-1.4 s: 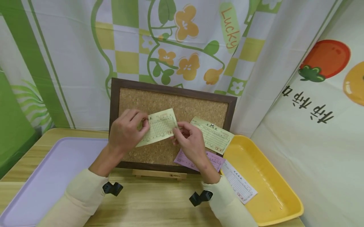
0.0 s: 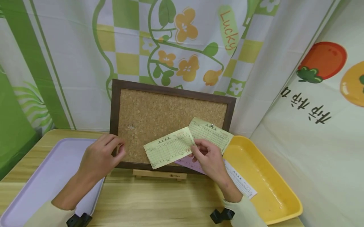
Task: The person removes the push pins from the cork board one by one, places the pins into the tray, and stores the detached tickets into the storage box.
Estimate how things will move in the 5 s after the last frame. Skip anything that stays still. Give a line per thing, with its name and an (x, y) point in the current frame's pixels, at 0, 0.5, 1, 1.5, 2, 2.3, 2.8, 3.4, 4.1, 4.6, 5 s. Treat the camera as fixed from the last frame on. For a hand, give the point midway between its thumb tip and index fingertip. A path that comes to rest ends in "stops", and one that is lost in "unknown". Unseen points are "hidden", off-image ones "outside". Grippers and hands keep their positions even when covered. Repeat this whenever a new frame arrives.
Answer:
yellow paper ticket: (169, 148) (180, 151) (191, 152) (202, 155) (217, 160) (224, 163) (234, 167) (243, 175) (242, 177) (237, 178) (237, 178)
silver push pin: (124, 144) (115, 151) (105, 155) (92, 157) (82, 163) (80, 167) (79, 170) (78, 172) (80, 174) (80, 176) (80, 178)
left hand: (126, 145) (116, 152) (106, 154) (95, 158) (86, 164) (84, 168) (83, 171) (82, 172) (83, 174) (90, 171) (109, 168)
right hand: (192, 145) (202, 149) (214, 153) (225, 156) (239, 161) (246, 163) (256, 167) (265, 176) (260, 179) (262, 175) (248, 170)

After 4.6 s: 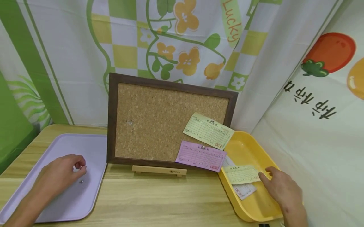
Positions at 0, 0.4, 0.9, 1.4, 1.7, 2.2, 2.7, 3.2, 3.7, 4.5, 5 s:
pink paper ticket: (201, 156) (201, 156) (201, 156) (201, 156) (202, 156) (204, 158) (205, 158) (208, 160) stops
left hand: (89, 167) (108, 164) (135, 160) (156, 159) (165, 157) (181, 156) (194, 153) (203, 149) stops
right hand: (263, 170) (249, 166) (234, 160) (223, 158) (225, 154) (224, 156) (223, 156) (225, 157) stops

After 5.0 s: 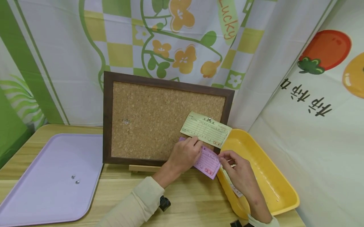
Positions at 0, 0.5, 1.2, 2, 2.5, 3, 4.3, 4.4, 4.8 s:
pink paper ticket: (204, 160) (204, 159) (204, 160) (203, 159) (204, 160) (204, 159) (205, 162) (206, 163) (214, 163)
silver push pin: hidden hidden hidden hidden hidden hidden (184, 150) (181, 152) (164, 153)
left hand: (202, 146) (201, 146) (201, 146) (201, 146) (201, 146) (201, 147) (184, 151) (180, 152) (166, 153)
right hand: (221, 157) (221, 157) (221, 158) (220, 157) (220, 158) (221, 157) (229, 160) (231, 161) (240, 162)

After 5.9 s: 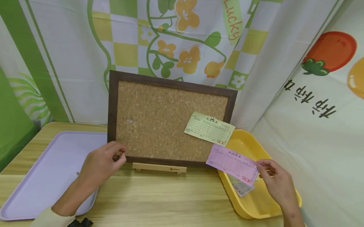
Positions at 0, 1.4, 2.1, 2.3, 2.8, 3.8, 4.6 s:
pink paper ticket: (233, 165) (242, 173) (243, 183) stops
silver push pin: (125, 153) (86, 160) hidden hidden hidden (90, 170) (90, 170)
left hand: (127, 152) (91, 162) (89, 162) (94, 161) (121, 154) (168, 146) (190, 144)
right hand: (258, 163) (262, 170) (259, 169) (257, 167) (249, 154) (235, 139) (230, 138)

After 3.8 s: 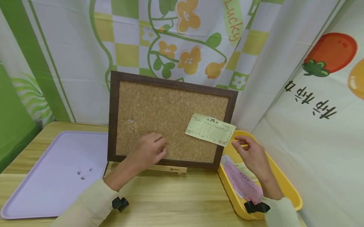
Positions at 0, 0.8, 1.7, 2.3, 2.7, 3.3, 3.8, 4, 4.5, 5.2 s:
yellow paper ticket: (210, 130) (211, 130) (215, 132) (217, 133) (217, 134) (217, 134) (216, 134) (217, 134) (216, 135) (216, 141)
silver push pin: (213, 119) (213, 119) (213, 119) hidden hidden hidden hidden hidden hidden (210, 130)
left hand: (169, 146) (190, 145) (210, 132) (215, 119) (215, 119) (215, 119) (216, 120) (216, 121) (216, 122) (208, 132)

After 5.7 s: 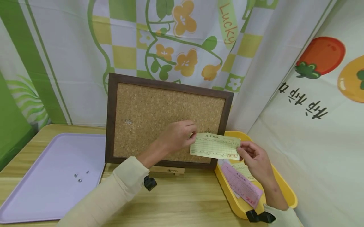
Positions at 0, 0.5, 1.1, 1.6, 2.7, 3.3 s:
yellow paper ticket: (215, 146) (221, 152) (229, 157) (238, 162) (246, 171) (242, 181)
silver push pin: (196, 133) (177, 137) (150, 141) (127, 146) (71, 160) (65, 167)
left hand: (196, 134) (179, 138) (152, 142) (130, 147) (75, 161) (70, 167)
right hand: (238, 147) (245, 154) (252, 157) (260, 163) (267, 170) (264, 170)

